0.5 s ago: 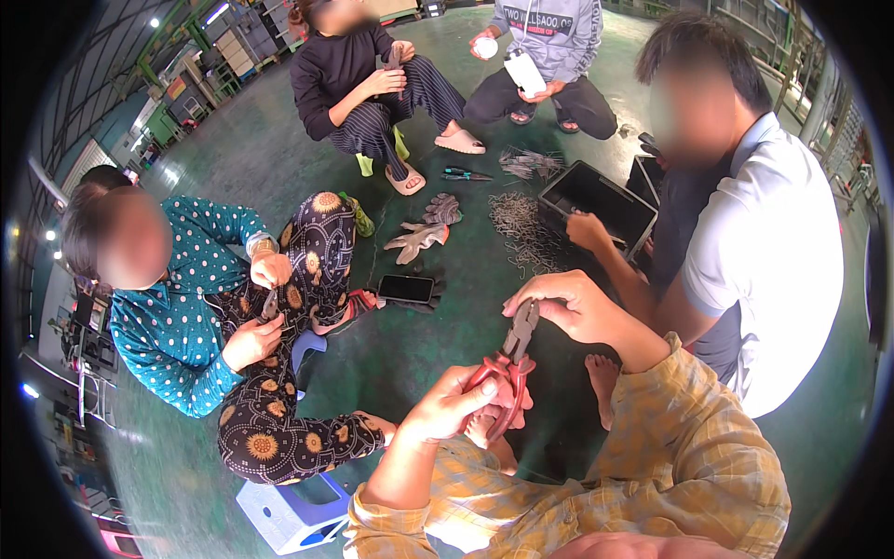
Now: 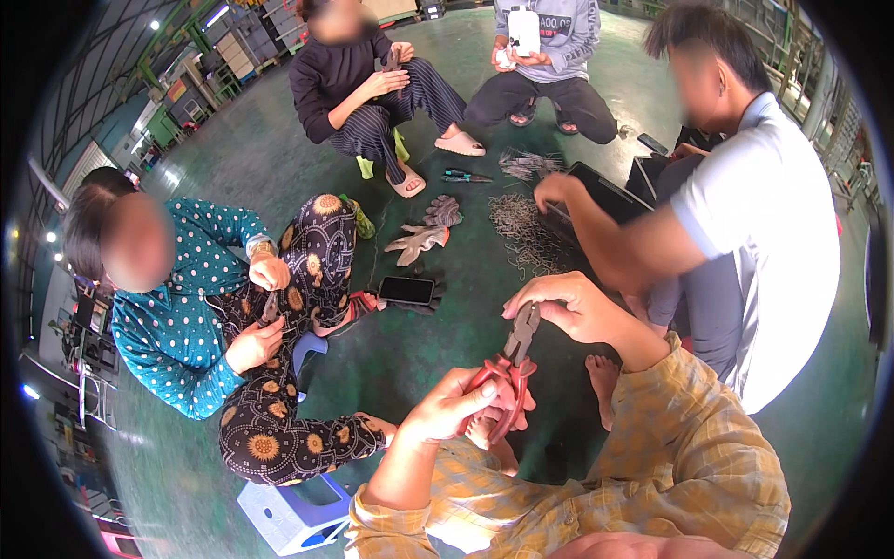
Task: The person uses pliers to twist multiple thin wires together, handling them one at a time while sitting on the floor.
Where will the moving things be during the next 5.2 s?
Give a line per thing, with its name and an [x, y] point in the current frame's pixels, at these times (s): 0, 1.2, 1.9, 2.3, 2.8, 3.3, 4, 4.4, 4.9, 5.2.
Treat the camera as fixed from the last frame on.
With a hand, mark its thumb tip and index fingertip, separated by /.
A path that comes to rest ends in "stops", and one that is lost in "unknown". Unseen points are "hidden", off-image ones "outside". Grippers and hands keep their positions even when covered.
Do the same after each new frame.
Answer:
red-handled pliers: [510, 363] [513, 350] [512, 344] [506, 357] [507, 357] [503, 342] [492, 319] [494, 308] [506, 294] [500, 294]
thin metal wire piece: [535, 300] hidden hidden hidden hidden hidden hidden hidden [552, 241] [536, 230]
left hand: [494, 388]/[516, 402] [517, 368]/[524, 370] [524, 361]/[523, 358] [525, 384]/[524, 372] [525, 377]/[525, 374] [506, 355]/[509, 344] [486, 331]/[484, 303] [483, 321]/[479, 289] [489, 317]/[476, 290] [497, 317]/[489, 297]
right hand: [535, 310]/[514, 311] [524, 311]/[521, 297] [515, 303]/[532, 302] [514, 323]/[528, 310] [515, 321]/[533, 308] [519, 300]/[535, 284] [523, 271]/[535, 264] [528, 257]/[536, 249] [555, 249]/[541, 242] [550, 230]/[539, 223]

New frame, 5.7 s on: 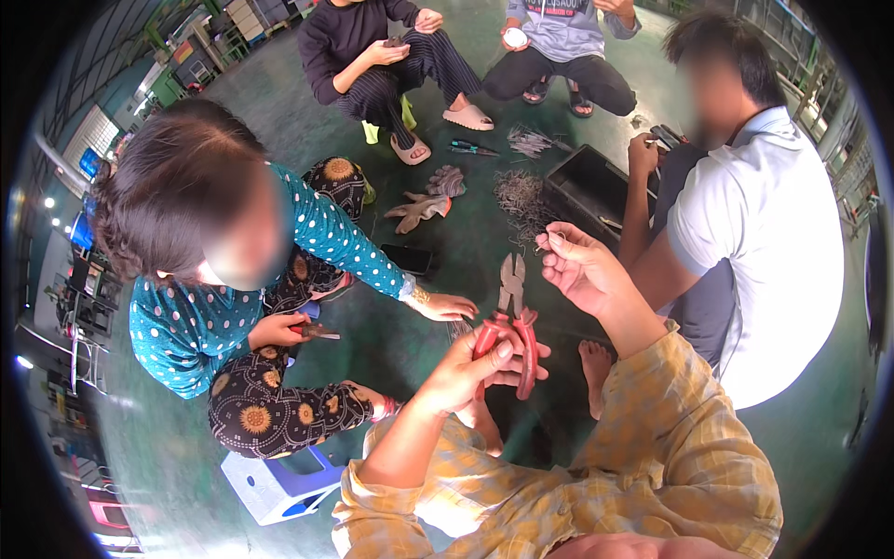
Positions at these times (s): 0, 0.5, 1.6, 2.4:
red-handled pliers: [510, 321] [524, 333] [524, 336] [530, 340]
thin metal wire piece: [548, 239] [543, 272] [541, 280] [547, 291]
left hand: [509, 342]/[526, 326] [525, 358]/[539, 338] [506, 358]/[540, 338] [521, 353]/[538, 346]
right hand: [554, 235]/[550, 229] [554, 256]/[546, 248] [557, 263]/[532, 271] [540, 306]/[537, 298]

